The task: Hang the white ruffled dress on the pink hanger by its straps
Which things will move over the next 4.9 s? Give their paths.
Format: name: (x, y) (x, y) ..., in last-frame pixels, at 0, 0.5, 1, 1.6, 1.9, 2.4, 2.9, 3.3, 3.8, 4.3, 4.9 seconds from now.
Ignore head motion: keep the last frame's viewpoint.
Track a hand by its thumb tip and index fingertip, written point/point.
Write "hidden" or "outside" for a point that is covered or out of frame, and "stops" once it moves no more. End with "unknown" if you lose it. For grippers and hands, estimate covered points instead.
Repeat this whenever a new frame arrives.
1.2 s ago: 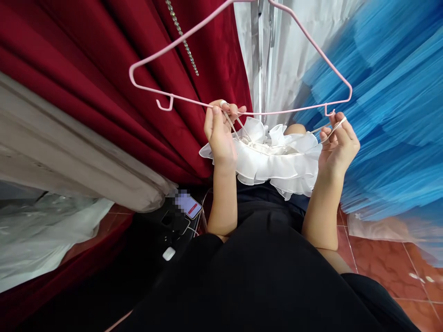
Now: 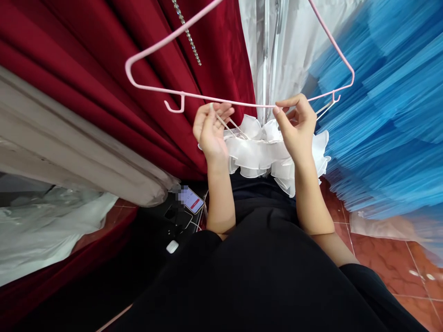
pink hanger: (249, 52) (250, 51) (258, 51) (271, 51) (267, 50) (264, 51) (264, 51) (254, 55) (272, 51) (299, 46) (291, 49)
white ruffled dress: (264, 153) (255, 152) (254, 152) (260, 152) (264, 154) (271, 155) (271, 155) (272, 149) (264, 154) (259, 155) (257, 153)
left hand: (213, 110)/(217, 108) (176, 114)/(167, 103) (181, 109)/(179, 107) (209, 111)/(213, 109) (232, 96)/(244, 101) (226, 97)/(234, 105) (227, 97)/(234, 106) (224, 96)/(233, 106) (226, 96)/(236, 106) (216, 110)/(223, 118) (190, 102)/(199, 108)
right hand: (274, 108)/(274, 109) (275, 108)/(275, 109) (280, 107)/(281, 108) (274, 110)/(274, 109) (273, 112)/(271, 104) (325, 115)/(321, 118) (328, 115)/(324, 115) (368, 102)/(360, 97) (301, 91)/(282, 97) (330, 96)/(296, 107) (335, 90)/(301, 107)

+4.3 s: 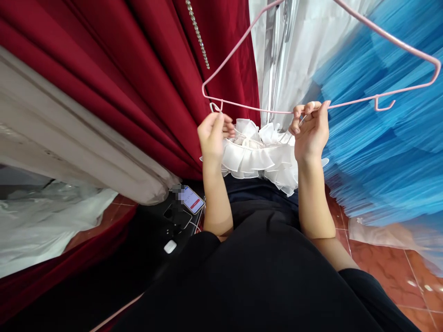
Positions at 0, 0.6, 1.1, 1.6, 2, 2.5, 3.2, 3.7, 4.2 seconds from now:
pink hanger: (308, 55) (300, 58) (284, 58) (263, 57) (250, 55) (258, 57) (267, 57) (260, 55) (276, 59)
white ruffled dress: (263, 157) (262, 155) (264, 156) (274, 161) (273, 158) (274, 160) (269, 160) (261, 155) (262, 155)
left hand: (224, 112)/(230, 119) (198, 103)/(207, 109) (221, 116)/(223, 106) (215, 93)/(235, 105) (212, 92)/(230, 107) (215, 93)/(232, 105) (223, 100)/(240, 105) (184, 114)/(178, 104) (198, 105)/(201, 108)
right hand: (336, 103)/(302, 112) (340, 98)/(306, 112) (336, 98)/(301, 116) (339, 120)/(335, 108) (336, 117)/(337, 110) (339, 113)/(347, 110) (286, 106)/(280, 119) (281, 103)/(284, 119) (286, 107)/(290, 120)

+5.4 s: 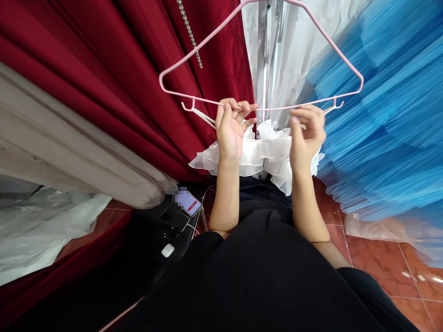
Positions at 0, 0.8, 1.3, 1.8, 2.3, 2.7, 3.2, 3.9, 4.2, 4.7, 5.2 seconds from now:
pink hanger: (264, 57) (269, 58) (266, 58) (278, 58) (286, 58) (292, 59) (289, 58) (291, 58) (282, 57) (277, 56) (261, 56)
white ruffled dress: (264, 155) (270, 154) (271, 150) (265, 155) (263, 160) (260, 161) (258, 159) (255, 157) (257, 156) (267, 160) (274, 159)
left hand: (227, 103)/(235, 109) (225, 99)/(231, 109) (223, 100)/(229, 110) (226, 99)/(231, 109) (237, 107)/(245, 111) (207, 115)/(212, 117) (200, 115)/(207, 126) (183, 114)/(182, 105) (205, 111)/(212, 102) (220, 101)/(234, 109) (215, 96)/(229, 109)
right hand: (298, 117)/(294, 113) (352, 112)/(367, 105) (363, 112)/(378, 102) (309, 119)/(318, 103) (326, 102)/(296, 116) (332, 104)/(295, 115) (331, 101)/(298, 115) (335, 96)/(304, 118) (326, 99)/(295, 115) (313, 116)/(313, 108) (347, 125)/(384, 106)

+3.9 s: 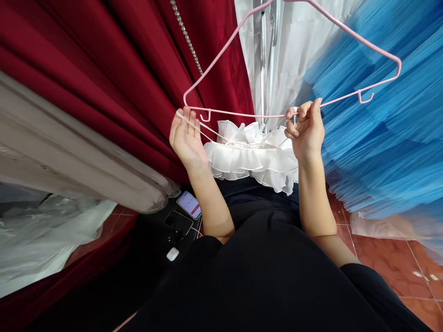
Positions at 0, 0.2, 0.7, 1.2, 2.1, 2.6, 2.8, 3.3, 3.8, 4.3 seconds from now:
pink hanger: (287, 61) (277, 60) (272, 60) (257, 61) (262, 62) (264, 63) (262, 62) (261, 61) (253, 59) (251, 59)
white ruffled dress: (255, 159) (257, 158) (267, 161) (274, 160) (271, 159) (272, 161) (270, 160) (265, 160) (257, 157) (254, 158)
left hand: (184, 120)/(182, 111) (205, 116)/(211, 107) (218, 106)/(233, 113) (213, 101)/(228, 113) (214, 99)/(227, 114) (216, 99)/(228, 114) (217, 100)/(229, 114) (221, 102)/(233, 114) (183, 114)/(177, 109) (178, 120)/(172, 110)
right hand: (332, 96)/(302, 119) (323, 99)/(294, 116) (311, 116)/(310, 108) (346, 124)/(382, 103) (344, 112)/(368, 106) (343, 107)/(360, 105) unknown

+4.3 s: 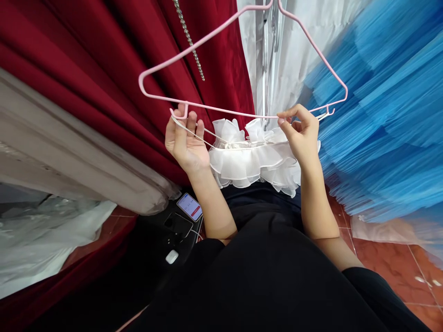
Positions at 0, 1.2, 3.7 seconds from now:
pink hanger: (253, 65) (258, 64) (269, 62)
left hand: (180, 122)/(174, 113) (191, 119)/(193, 113) (247, 161)/(249, 159)
right hand: (278, 119)/(279, 120) (279, 118)/(278, 119) (276, 111)/(275, 102)

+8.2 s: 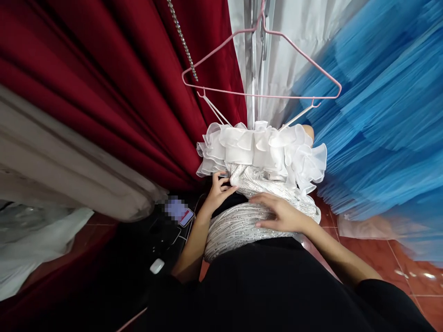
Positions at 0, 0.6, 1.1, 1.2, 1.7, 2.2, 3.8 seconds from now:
pink hanger: (262, 65) (262, 65) (262, 65) (262, 65) (262, 65) (263, 71) (284, 60)
white ruffled dress: (262, 180) (261, 188) (255, 189) (254, 189) (257, 185) (259, 183) (262, 182)
left hand: (237, 187)/(227, 174) (236, 193)/(237, 179) (226, 206)/(229, 197) (228, 203)/(231, 194) (228, 193)/(233, 183) (209, 116)/(209, 118) (160, 94)/(168, 86)
right hand: (255, 223)/(249, 201) (308, 242)/(303, 236) (260, 121)/(255, 107) (259, 118)/(253, 104) (311, 136)/(308, 129) (259, 114)/(253, 111) (296, 106)/(294, 106)

